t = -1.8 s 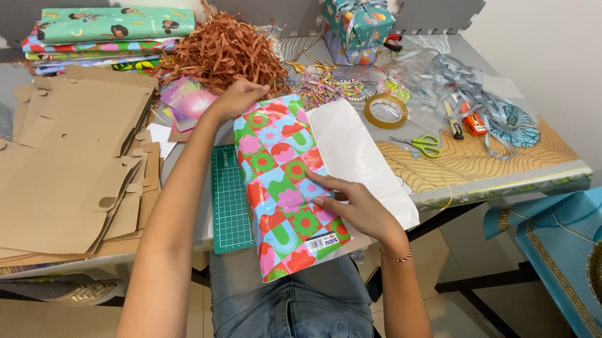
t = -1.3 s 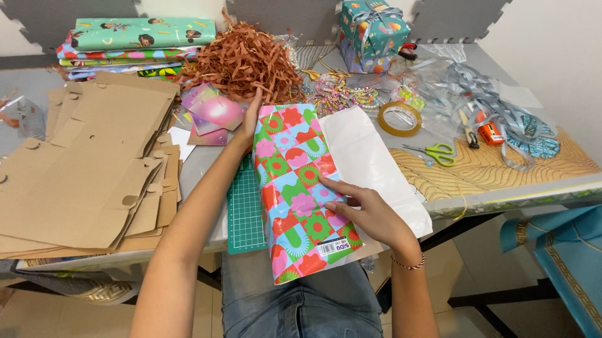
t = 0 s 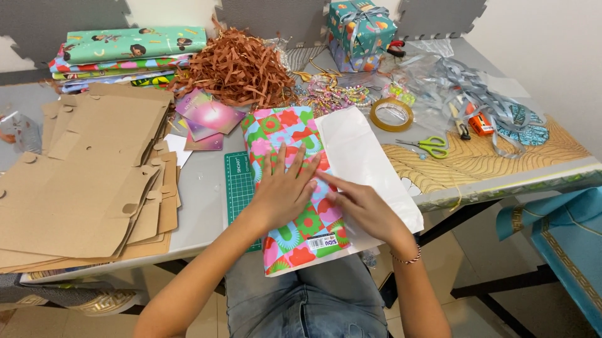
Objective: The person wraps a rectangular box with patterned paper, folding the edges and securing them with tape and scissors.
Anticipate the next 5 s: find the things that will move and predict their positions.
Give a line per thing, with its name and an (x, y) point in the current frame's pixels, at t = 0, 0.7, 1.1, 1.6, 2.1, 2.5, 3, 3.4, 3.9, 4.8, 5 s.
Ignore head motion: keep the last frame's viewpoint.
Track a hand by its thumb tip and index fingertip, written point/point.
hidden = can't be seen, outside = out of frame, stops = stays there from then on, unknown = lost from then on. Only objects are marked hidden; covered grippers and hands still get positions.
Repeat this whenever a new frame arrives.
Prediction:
colorful patterned wrapping paper sheet: (310, 188) (319, 186) (317, 184) (310, 185) (311, 182) (307, 184) (316, 190) (314, 187) (315, 184) (289, 186) (291, 187)
left hand: (314, 183)/(318, 157) (316, 185)/(325, 165) (317, 184)/(326, 164) (320, 184)/(328, 162) (316, 183)/(322, 164) (314, 182)/(319, 164) (323, 189)/(321, 153) (319, 186)/(315, 156) (326, 179)/(315, 143) (307, 88)/(279, 75) (308, 87)/(301, 87)
right hand: (327, 192)/(317, 174) (383, 156)/(381, 163) (398, 135)/(371, 142) (376, 134)/(339, 136) (357, 144)/(354, 132) (348, 119)/(337, 124) (341, 130)/(355, 137) (331, 116)/(344, 127) (355, 189)/(344, 181) (291, 182)/(298, 150) (289, 181)/(298, 149)

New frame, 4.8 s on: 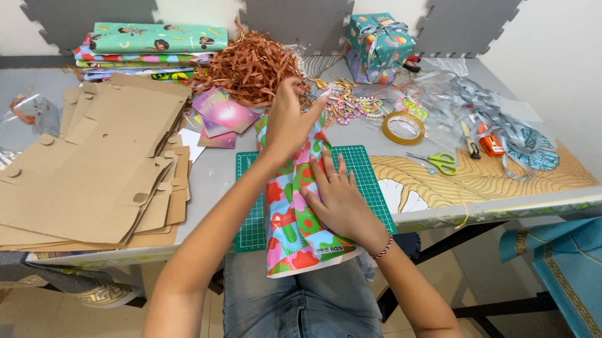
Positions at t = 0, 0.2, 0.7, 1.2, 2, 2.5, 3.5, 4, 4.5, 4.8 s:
colorful patterned wrapping paper sheet: (299, 195) (300, 196) (291, 194) (285, 202) (282, 206) (288, 203) (287, 204) (286, 205) (291, 202) (291, 200)
left hand: (327, 99)/(299, 84) (325, 97)/(318, 97) (304, 104)/(289, 89) (292, 114)/(279, 104) (275, 177)/(295, 163) (267, 175)/(295, 184) (263, 176)/(292, 187) (264, 175)/(292, 188) (274, 166)/(292, 185) (270, 164)/(291, 183)
right hand: (302, 192)/(311, 159) (301, 190)/(311, 158) (298, 193)/(306, 159) (290, 199)/(289, 169) (291, 207)/(283, 181) (359, 202)/(345, 172) (353, 239)/(348, 237) (340, 242)/(327, 238) (440, 205)/(433, 204) (453, 177)/(449, 166)

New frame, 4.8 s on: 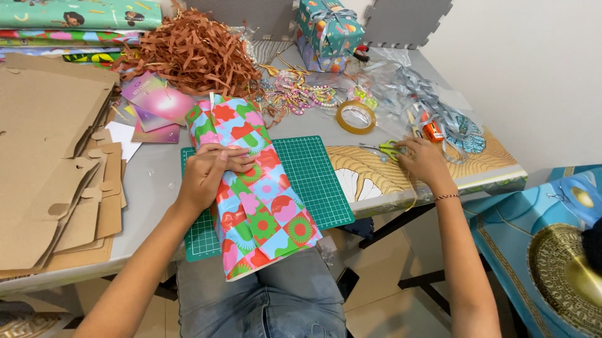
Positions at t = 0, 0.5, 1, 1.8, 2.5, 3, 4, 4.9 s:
colorful patterned wrapping paper sheet: (249, 186) (249, 187) (252, 189) (252, 179) (266, 169) stops
roll of yellowish clear tape: (357, 117) (357, 117) (351, 113) (376, 118) (366, 185) (362, 192) (378, 227) (350, 268)
green-handled scissors: (386, 149) (388, 146) (352, 130) (414, 136) (410, 192) (400, 202) (417, 240) (370, 240)
left hand: (225, 150)/(248, 169) (225, 151)/(248, 170) (233, 152)/(251, 174) (259, 175)/(260, 159) (311, 150)/(314, 149) (318, 158)/(323, 158) (157, 128)/(152, 142) (337, 297)/(337, 260)
right hand: (399, 156)/(395, 146) (392, 154)/(396, 144) (355, 136)/(360, 134) (402, 125)/(398, 118) (386, 189)/(376, 182) (378, 202)/(367, 199) (395, 239)/(392, 226) (359, 256)/(344, 247)

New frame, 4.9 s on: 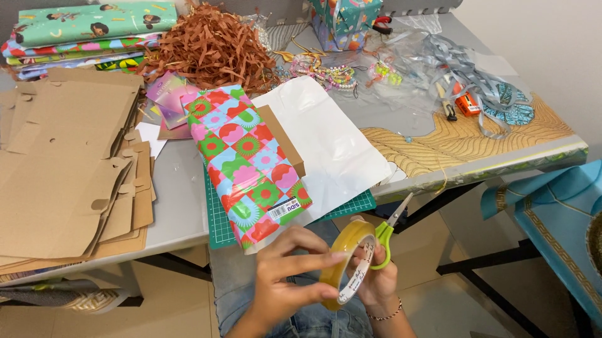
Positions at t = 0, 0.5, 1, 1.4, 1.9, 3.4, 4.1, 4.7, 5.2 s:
roll of yellowish clear tape: (349, 264) (349, 263) (355, 267) (355, 263) (346, 262) (341, 256) (338, 252) (351, 253) (345, 256)
left hand: (339, 292)/(340, 255) (324, 275)/(331, 267) (335, 276)/(326, 268) (331, 269)/(328, 266) (316, 264)/(313, 267) (320, 265)/(319, 250) (303, 246)/(306, 254) (327, 273)/(326, 231) (328, 271)/(325, 251)
right hand: (377, 246)/(361, 236) (379, 246)/(364, 229) (380, 248)/(367, 232) (383, 244)/(372, 229) (376, 241)/(369, 228) (374, 242)/(362, 236) (374, 244)/(367, 229) (379, 244)/(360, 218) (372, 245)/(354, 220)

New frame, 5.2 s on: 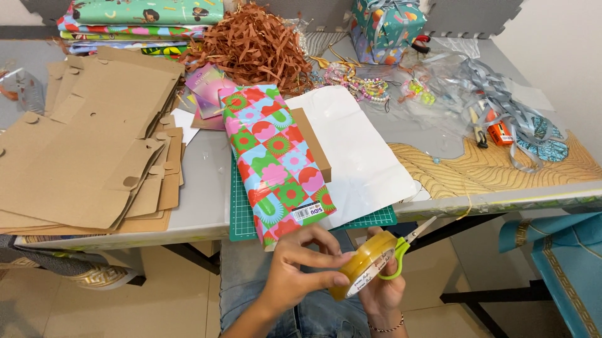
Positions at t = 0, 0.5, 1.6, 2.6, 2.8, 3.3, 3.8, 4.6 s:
roll of yellowish clear tape: (364, 265) (361, 266) (329, 263) (364, 260) (361, 259) (351, 266) (350, 267) (339, 263)
green-handled scissors: (403, 245) (399, 245) (378, 242) (398, 240) (396, 240) (380, 241) (382, 248) (372, 246)
left hand: (350, 277)/(349, 256) (345, 269)/(343, 262) (314, 266)/(323, 274) (351, 274)/(346, 257) (347, 267)/(343, 258) (344, 292)/(340, 278) (341, 279)/(344, 272) (338, 267)/(333, 259)
right hand: (390, 259)/(374, 230) (387, 257)/(372, 231) (359, 253)/(354, 245) (391, 250)/(376, 246) (390, 248)/(376, 247) (373, 255)/(356, 232) (372, 262)/(350, 247) (357, 254)/(340, 241)

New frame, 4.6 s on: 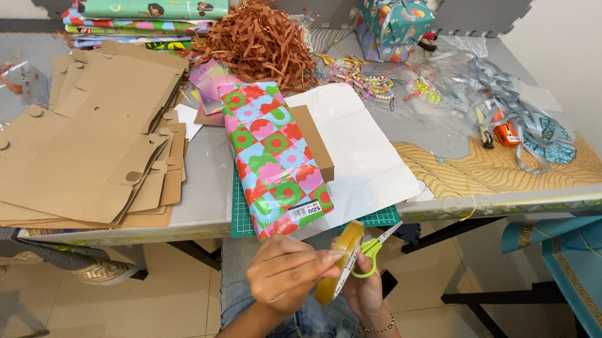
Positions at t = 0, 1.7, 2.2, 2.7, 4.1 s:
roll of yellowish clear tape: (340, 262) (361, 242) (326, 260) (235, 253) (111, 239)
green-handled scissors: (373, 246) (409, 242) hidden hidden (55, 141)
stack of flat cardboard sheets: (92, 138) (92, 138) (92, 138) (92, 138) (116, 101)
left hand: (339, 266)/(334, 258) (333, 231)/(341, 232) (326, 251)/(342, 248) (248, 233)/(248, 232) (69, 206)/(77, 204)
right hand: (359, 254)/(342, 240) (391, 245)/(374, 246) unknown

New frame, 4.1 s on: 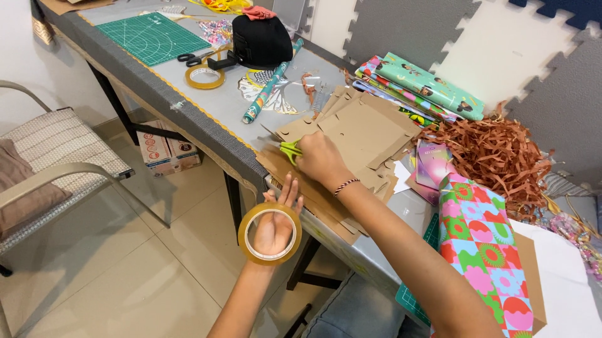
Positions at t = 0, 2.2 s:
green-handled scissors: (286, 146) (248, 157)
stack of flat cardboard sheets: (343, 150) (295, 109)
left hand: (267, 194)/(272, 197) (233, 215)/(245, 207)
right hand: (299, 156)/(304, 156) (258, 161)/(258, 165)

